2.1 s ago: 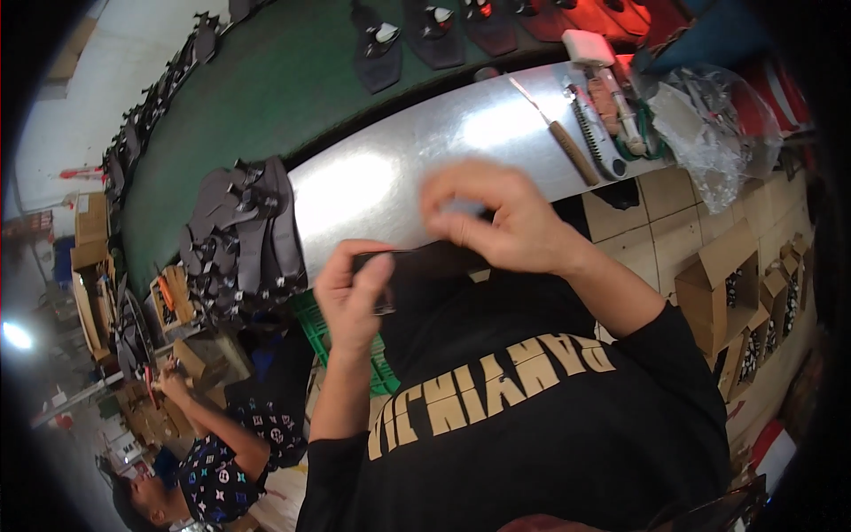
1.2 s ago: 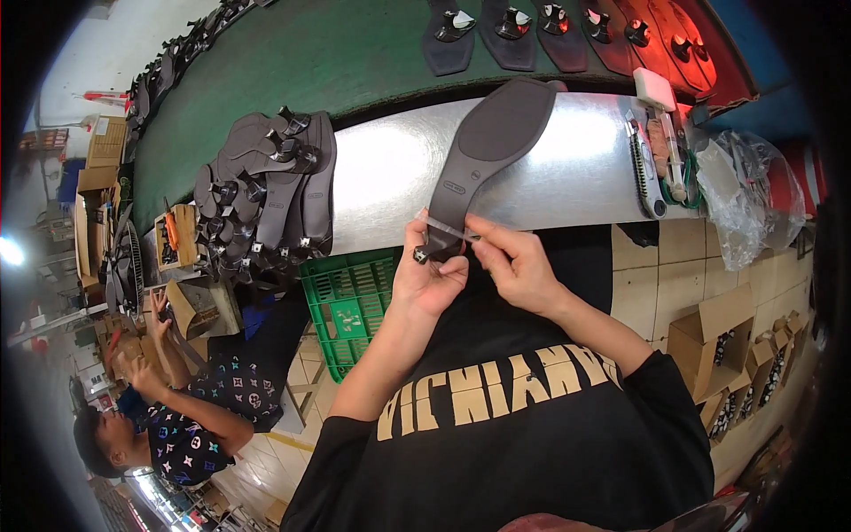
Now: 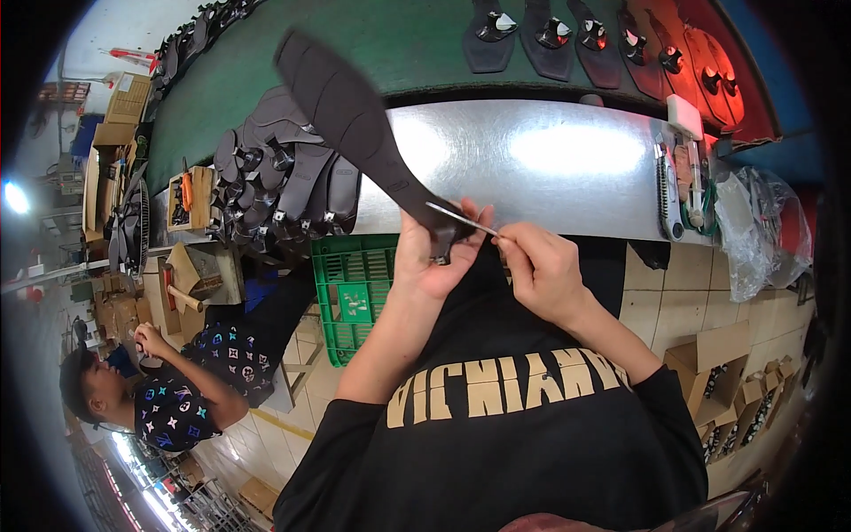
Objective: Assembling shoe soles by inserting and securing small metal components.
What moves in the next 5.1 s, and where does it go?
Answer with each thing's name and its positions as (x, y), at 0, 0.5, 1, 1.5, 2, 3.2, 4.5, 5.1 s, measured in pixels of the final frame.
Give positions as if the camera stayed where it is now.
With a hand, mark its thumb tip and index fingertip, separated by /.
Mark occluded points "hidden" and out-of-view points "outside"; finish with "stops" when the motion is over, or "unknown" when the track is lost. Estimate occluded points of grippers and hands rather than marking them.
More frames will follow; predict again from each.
black shoe sole with attached heel: (370, 144) (402, 147) (428, 158) (415, 144) (409, 147) (388, 164) (217, 168) (217, 168)
metal rod tool with wooden handle: (497, 235) (481, 265) (478, 252) (472, 262) (485, 258) (514, 234) (624, 148) (631, 165)
black shoe sole: (489, 32) (489, 32) (489, 32) (489, 32) (489, 32) (489, 32) (468, 25) (579, 153)
glossy black heel: (496, 27) (496, 27) (496, 27) (496, 27) (496, 27) (496, 27) (475, 26) (519, 166)
left hand: (413, 187)/(439, 209) (383, 179)/(437, 202) (401, 180)/(446, 188) (390, 172)/(440, 186) (390, 177)/(439, 190) (488, 240)/(464, 182) (473, 35)/(444, 20) (497, 183)/(504, 155)
right hand: (502, 245)/(506, 244) (484, 278)/(491, 277) (475, 260)/(477, 197) (472, 267)/(462, 211) (485, 261)/(475, 205) (515, 239)/(490, 216) (626, 161)/(625, 138) (578, 145)/(553, 117)

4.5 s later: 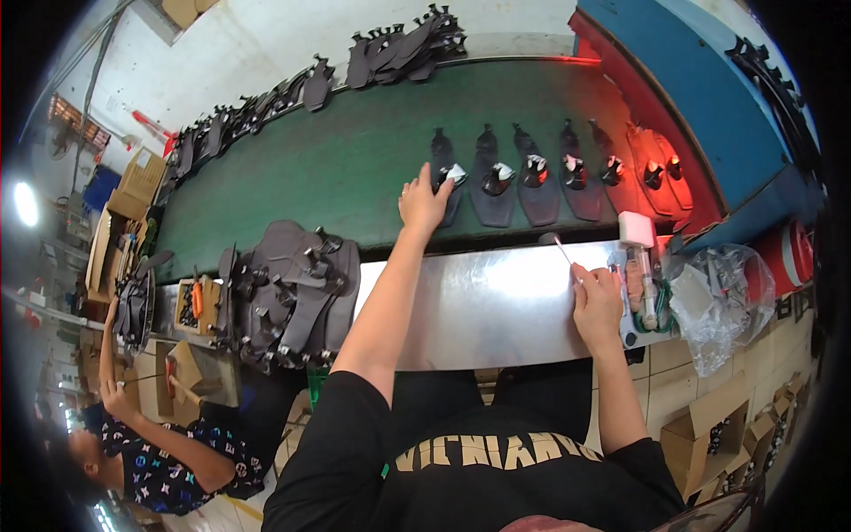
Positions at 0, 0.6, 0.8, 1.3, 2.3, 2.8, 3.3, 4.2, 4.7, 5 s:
black shoe sole: (444, 180) (511, 318) (501, 332) (492, 377) (503, 382) (516, 379) (514, 381) (505, 380) (515, 383) (516, 388)
glossy black heel: (451, 177) (471, 327) (447, 346) (438, 362) (444, 364) (451, 367) (453, 368) (450, 370) (451, 380) (449, 384)
left hand: (450, 183)/(426, 167) (459, 335)/(465, 313) (434, 349)/(435, 324) (426, 365)/(427, 334) (431, 375)/(432, 347) (431, 383)/(442, 358) (437, 371)/(451, 344) (438, 372)/(444, 343) (439, 363)/(458, 356) (453, 374)/(462, 367)
right hand: (582, 287)/(579, 267) (520, 303)/(503, 279) (496, 363)/(517, 345) (483, 385)/(476, 357) (485, 387)/(474, 362) (478, 390)/(470, 363) (479, 380)/(473, 363) (472, 396)/(475, 386) (480, 384)/(490, 379) (479, 384)/(490, 377)

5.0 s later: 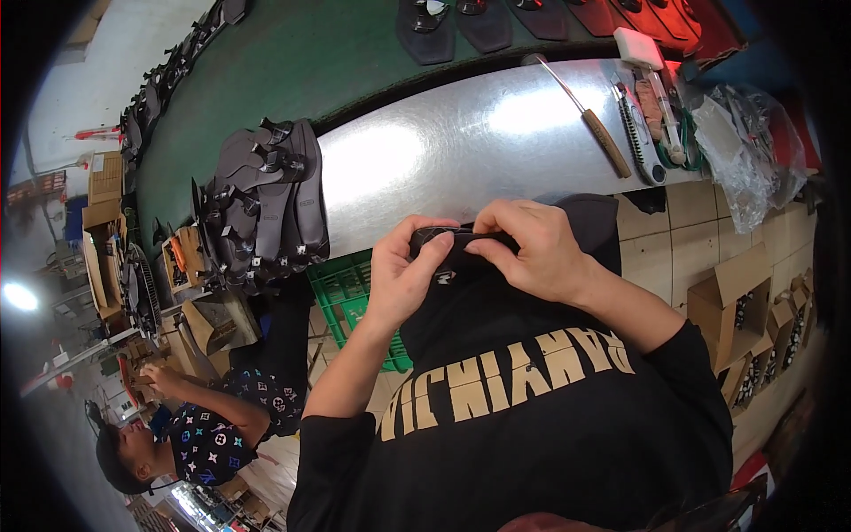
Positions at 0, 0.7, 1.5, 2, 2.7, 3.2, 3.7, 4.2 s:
metal rod tool with wooden handle: (588, 117) (585, 113) (462, 250) (452, 239) (430, 273) (596, 115) (588, 104) (604, 111)
black shoe sole: (525, 241) (395, 157) (462, 150) (481, 166) (332, 153) (218, 218) stops
glossy black heel: (439, 251) (376, 240) (404, 242) (391, 250) (391, 238) hidden hidden hidden
black shoe sole: (425, 25) (425, 25) (425, 25) (425, 25) (425, 25) (425, 25) (399, 16) (511, 139)
glossy black heel: (428, 13) (428, 13) (428, 13) (428, 13) (428, 13) (428, 13) (412, 16) (459, 166)
left hand: (444, 238)/(453, 226) (363, 219)/(375, 203) (368, 206)/(405, 211) (319, 234)/(388, 230) (360, 198)/(376, 212) (171, 293)/(176, 283) (415, 32)/(391, 21) (443, 186)/(450, 157)
right hand: (478, 244)/(489, 232) (577, 116)/(577, 86) (461, 254)/(437, 218) (457, 250)/(451, 245) (439, 282)/(438, 277) (601, 127)/(593, 94) (592, 124)/(584, 100) (509, 151)/(482, 100)

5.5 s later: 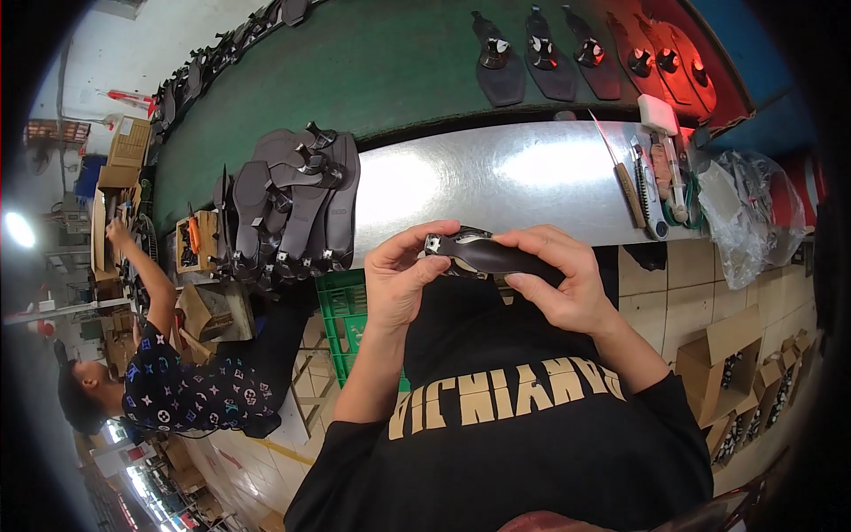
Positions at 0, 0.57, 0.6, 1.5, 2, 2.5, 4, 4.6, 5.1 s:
metal rod tool with wooden handle: (620, 169) (620, 169) (620, 169) (620, 169) (620, 169) (620, 169) (510, 250) (505, 249) (498, 262)
black shoe sole: (535, 263) (546, 272) (547, 273) (531, 275) (524, 271) (535, 278) (484, 175) (492, 194) (495, 201)
glossy black heel: (456, 253) (468, 257) (469, 257) (460, 256) (463, 256) (463, 274) (446, 238) (436, 253) (423, 260)
left hand: (447, 264)/(443, 225) (446, 284)/(455, 245) (446, 285)/(457, 246) (453, 265)/(458, 230) (451, 265)/(459, 229) (452, 249)/(473, 241) (436, 207)/(455, 206) (427, 211)/(451, 216) (366, 230)/(430, 238)
right hand: (517, 277)/(505, 239) (515, 284)/(501, 247) (514, 284)/(501, 248) (502, 292)/(489, 275) (489, 294)/(491, 275) (502, 277)/(513, 267) (516, 257)/(498, 216) (507, 251)/(485, 233) (505, 261)/(485, 255)

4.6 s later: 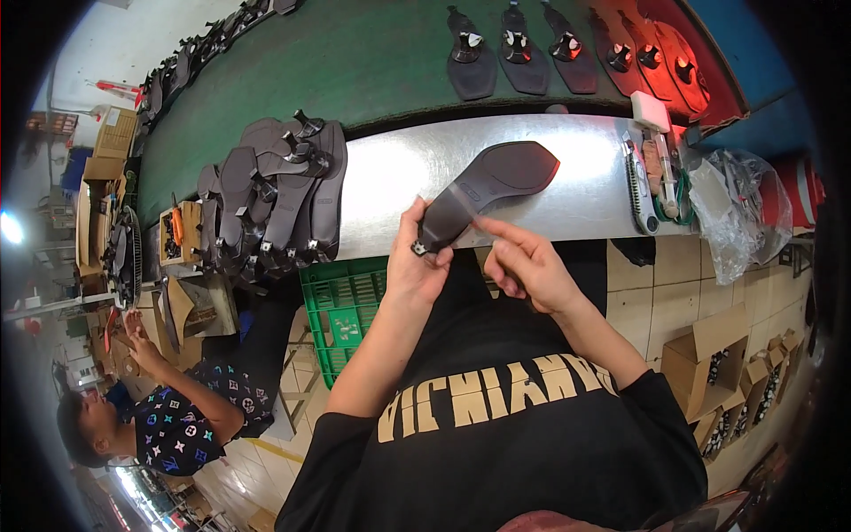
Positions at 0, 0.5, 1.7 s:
metal rod tool with wooden handle: (496, 241) (491, 253) (451, 298)
black shoe sole: (483, 186) (488, 191) (404, 150)
left hand: (416, 202)/(440, 208) (354, 220)/(419, 228) (383, 196)/(419, 205)
right hand: (497, 244)/(475, 225) (496, 254)/(476, 247) (458, 304)/(463, 303)

